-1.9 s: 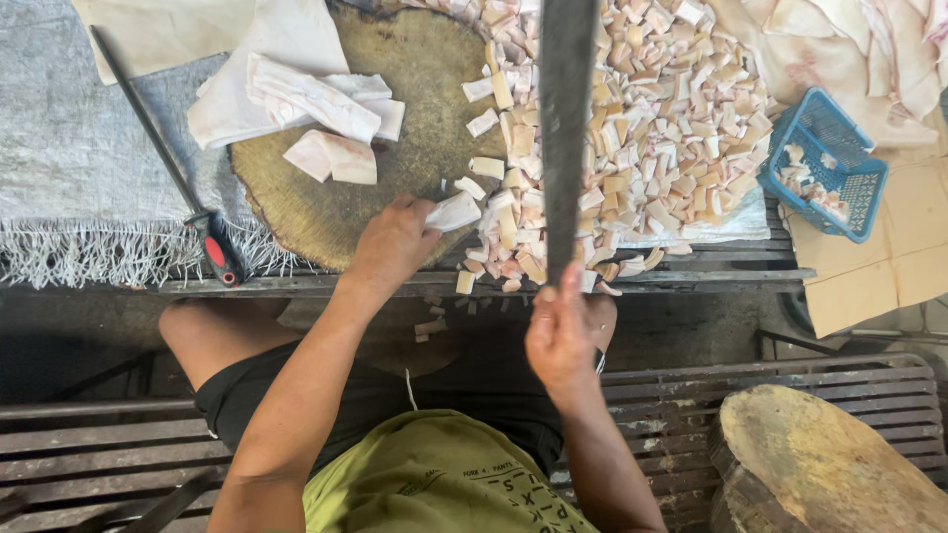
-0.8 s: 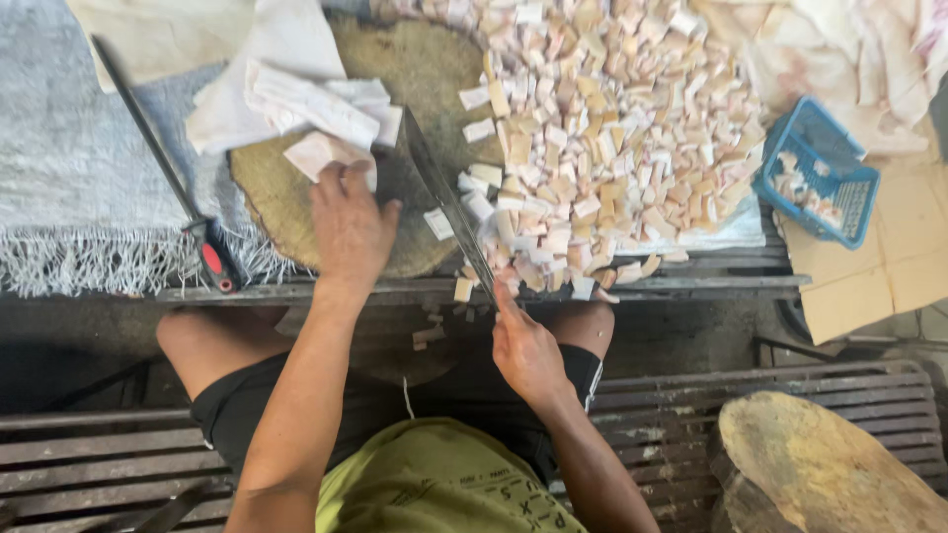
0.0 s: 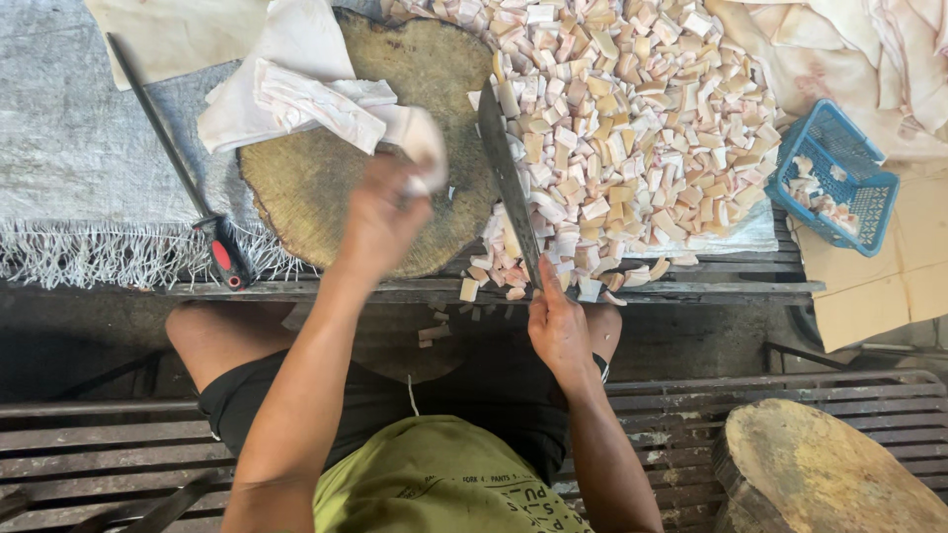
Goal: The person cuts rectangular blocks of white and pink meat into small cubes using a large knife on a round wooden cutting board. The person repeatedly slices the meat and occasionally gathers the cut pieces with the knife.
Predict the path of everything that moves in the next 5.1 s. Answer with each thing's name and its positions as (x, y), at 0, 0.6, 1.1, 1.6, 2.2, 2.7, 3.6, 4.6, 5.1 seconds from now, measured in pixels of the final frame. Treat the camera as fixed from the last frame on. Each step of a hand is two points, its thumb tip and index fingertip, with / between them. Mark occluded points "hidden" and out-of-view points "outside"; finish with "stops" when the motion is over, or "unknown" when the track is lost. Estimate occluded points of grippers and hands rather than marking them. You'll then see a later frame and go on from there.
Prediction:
large knife: (512, 200) (587, 177) (622, 182) (534, 187) (566, 178) (581, 180) (476, 208) (507, 187) (492, 236)
pinkish meat strip: (422, 150) (453, 224) (444, 229) (439, 228) (442, 219) (439, 220) (429, 223) hidden hidden
thick white meat strip: (321, 105) (321, 105) (321, 105) (321, 105) (321, 105) (321, 105) (321, 105) (435, 204) (436, 227)
left hand: (423, 201)/(425, 175) (405, 262)/(419, 236) (386, 262)/(409, 240) (401, 255)/(417, 237) (398, 245)/(424, 228) (400, 239)/(424, 227) (397, 221)/(402, 202) (427, 232)/(411, 202) (421, 254)/(419, 219)
right hand: (539, 297)/(548, 255) (569, 306)/(597, 281) (597, 308)/(630, 271) (547, 313)/(560, 269) (564, 319)/(588, 285) (564, 316)/(596, 283) (514, 332)/(524, 281) (528, 291)/(541, 249) (520, 316)/(522, 280)

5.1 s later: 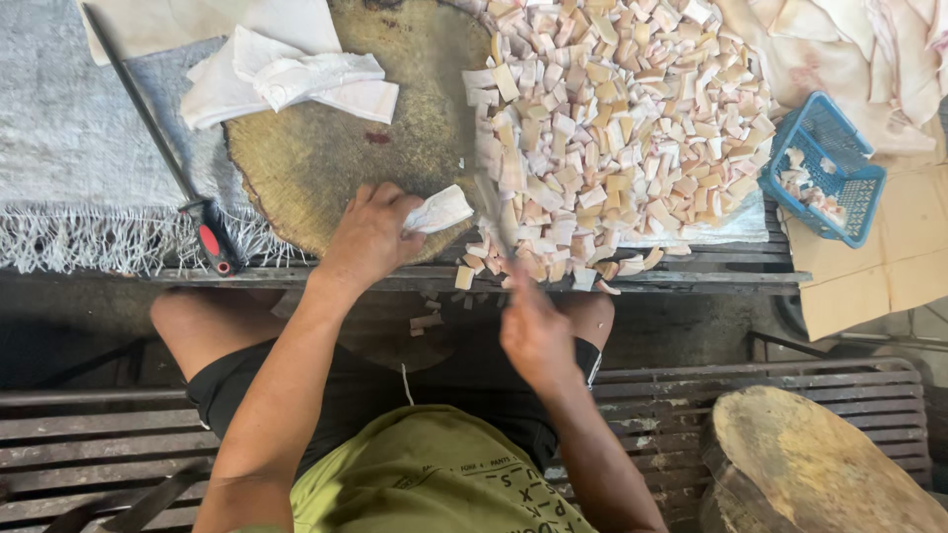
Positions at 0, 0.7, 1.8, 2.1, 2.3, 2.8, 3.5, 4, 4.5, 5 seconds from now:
large knife: (493, 222) (498, 182) (528, 172) (462, 195) (452, 188) (434, 246) (479, 179) (492, 189) (449, 215) (468, 202)
thick white meat strip: (436, 212) (412, 225) (409, 224) (403, 228) (399, 229) hidden hidden hidden hidden hidden
narrow white meat strip: (317, 76) (317, 76) (317, 76) (317, 76) (317, 76) (305, 67) (341, 74) (416, 232) (408, 241) (411, 238)
left hand: (419, 239)/(417, 204) (385, 254)/(378, 226) (396, 244)/(391, 221) (397, 243)/(388, 221) (387, 245)/(372, 221) (277, 115)/(269, 53) (345, 104)/(324, 81) (390, 241)/(387, 217) (371, 272)/(365, 226) (385, 269)/(383, 235)
right hand: (520, 303)/(524, 267) (532, 303)/(537, 263) (520, 319)/(550, 287) (510, 327)/(521, 280) (490, 332)/(503, 289) (495, 345)/(495, 296) (523, 285)/(525, 238) (523, 297)/(528, 250) (499, 327)/(500, 280) (512, 321)/(518, 272)

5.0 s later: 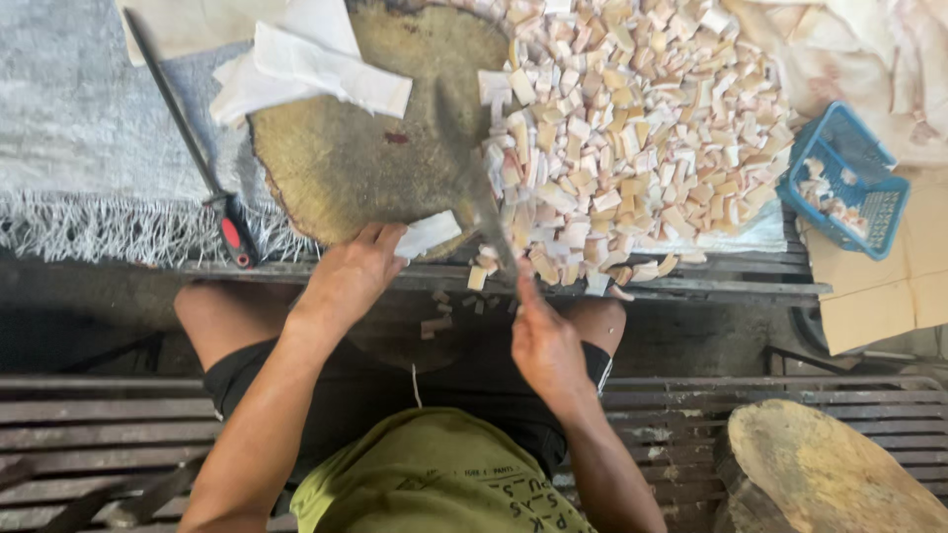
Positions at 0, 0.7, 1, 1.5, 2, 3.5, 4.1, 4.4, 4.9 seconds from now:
large knife: (483, 200) (491, 171) (514, 173) (482, 178) (490, 170) (537, 173) (516, 166) (525, 166) (547, 171)
narrow white meat strip: (427, 234) (434, 225) (429, 223) (430, 215) hidden hidden hidden hidden hidden
long wide white meat strip: (333, 71) (333, 71) (333, 71) (333, 71) (340, 56) (407, 231) (411, 226) (406, 230) (413, 220)
left hand: (400, 264)/(399, 230) (417, 249)/(413, 223) (422, 247)/(413, 219) (364, 203)/(364, 178) (333, 75)/(343, 26) (371, 271)/(368, 227) (386, 264)/(382, 235) (388, 262)/(383, 237) (401, 249)/(394, 229)
right hand: (524, 319)/(531, 269) (516, 316)/(534, 281) (542, 322)/(561, 279) (523, 321)/(537, 273) (538, 274)/(544, 229) (553, 313)/(565, 270) (523, 310)/(545, 275) (541, 310)/(559, 267) (553, 308)/(574, 270)

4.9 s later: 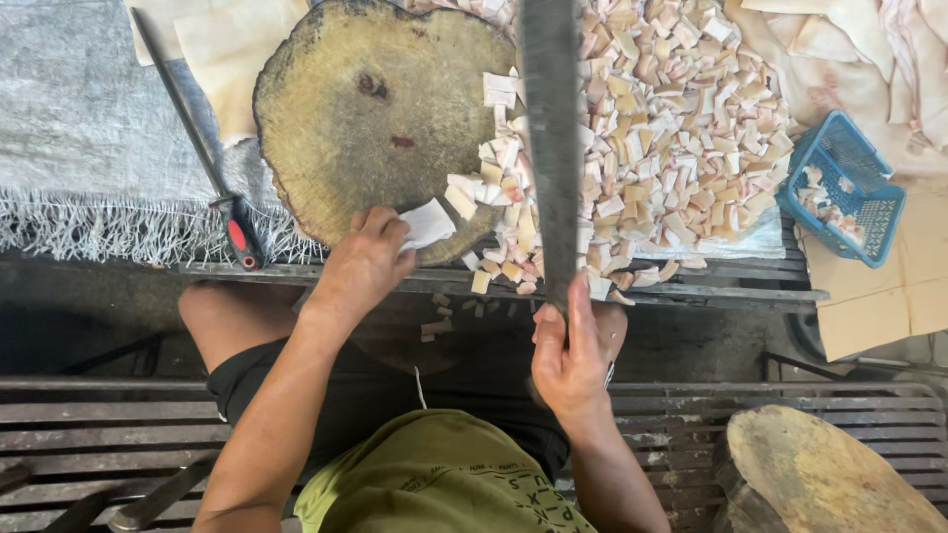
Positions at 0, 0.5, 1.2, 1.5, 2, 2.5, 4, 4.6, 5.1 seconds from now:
large knife: (555, 178) (538, 173) (438, 222) (506, 192) (596, 195) (625, 191) (411, 108) stops
long wide white meat strip: (424, 225) (433, 218) (404, 233) (403, 235) hidden hidden hidden hidden hidden
pile of meat cubes: (641, 133) (641, 133) (641, 133) (641, 133) (641, 133) (641, 133) (625, 120) (630, 82) (634, 85)
left hand: (409, 253)/(403, 233) (420, 247)/(413, 231) (382, 249)/(390, 228) (380, 253)/(384, 235) (491, 268)/(448, 181) (578, 110)/(599, 6) (562, 289)/(571, 219) (628, 103)/(618, 89) (626, 122)/(628, 112)
right hand: (559, 313)/(581, 276) (535, 315)/(562, 282) (487, 333)/(486, 285) (507, 330)/(538, 299) (580, 301)/(607, 257) (607, 264)/(631, 237) (564, 218)/(616, 201) (614, 96)/(690, 89) (631, 120)/(650, 91)

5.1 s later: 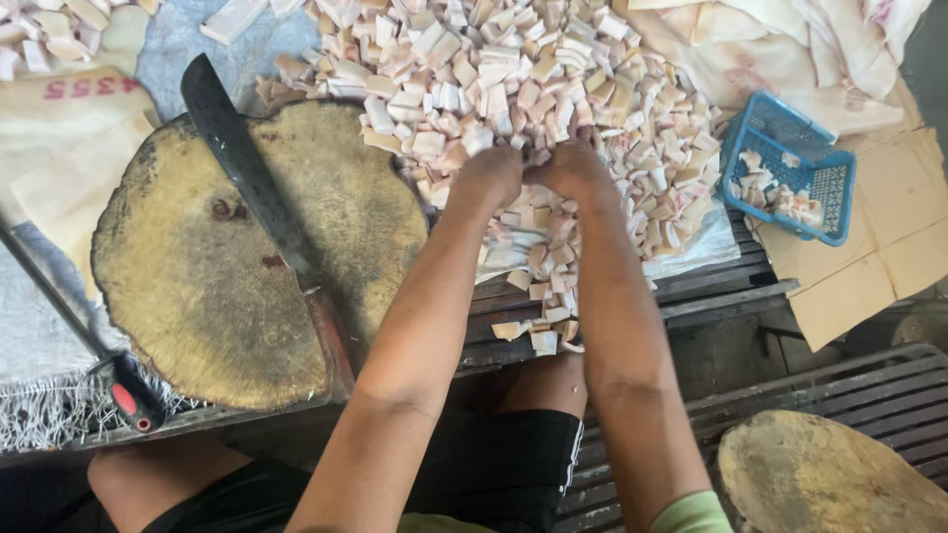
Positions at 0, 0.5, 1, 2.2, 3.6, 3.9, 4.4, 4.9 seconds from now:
large knife: (271, 225) (271, 225) (271, 225) (271, 225) (295, 245) (329, 220) (474, 246) (447, 296)
broad sheet of pork skin: (74, 200) (74, 200) (74, 200) (74, 200) (66, 239) (49, 288) (337, 293) (352, 290)
pile of meat cubes: (533, 118) (560, 146) stops
left hand: (512, 183)/(515, 168) (445, 244)/(434, 242) (424, 369)/(420, 339) (486, 375)/(465, 322) outside outside (236, 277)/(236, 271) (305, 323)/(311, 311)
right hand: (521, 176)/(534, 139) (463, 314)/(487, 279) (399, 356)/(409, 328) (455, 328)/(465, 312) (284, 363)/(285, 338) (332, 365)/(326, 345) (468, 385)/(459, 396) (456, 400)/(454, 403)

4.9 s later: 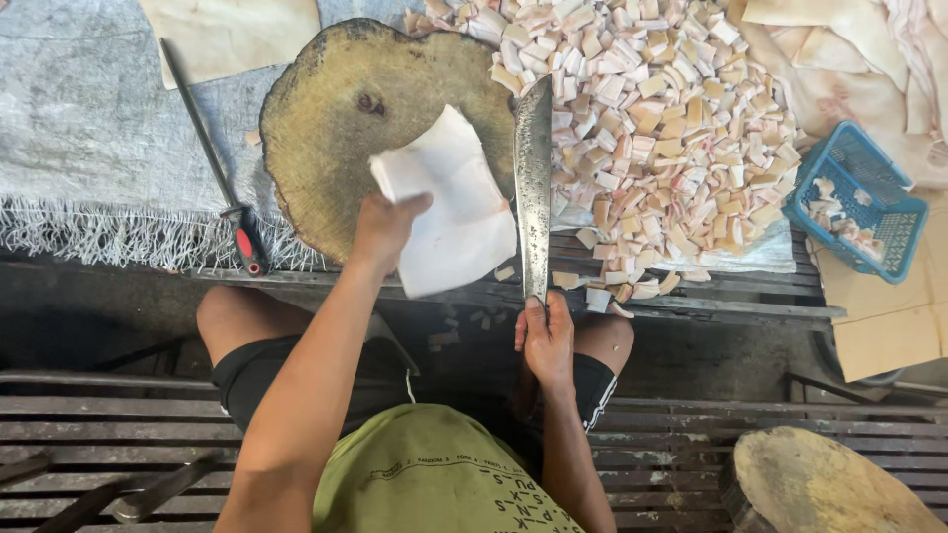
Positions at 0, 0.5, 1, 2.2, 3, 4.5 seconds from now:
large knife: (533, 222) (584, 189) (487, 199) (472, 229) (459, 175) (435, 154)
broad sheet of pork skin: (447, 203) (439, 174) (430, 173) (427, 187) (414, 216) (358, 206)
left hand: (430, 195)/(431, 193) (436, 230)/(415, 211) (432, 189)/(408, 175) (426, 241)/(408, 210) (422, 272)/(412, 256) (354, 218)/(340, 197)
right hand: (531, 300)/(527, 305) (565, 286)/(563, 283) (510, 306)/(521, 261) (511, 349)/(514, 302) (500, 314)/(511, 269) (462, 253)/(471, 201)

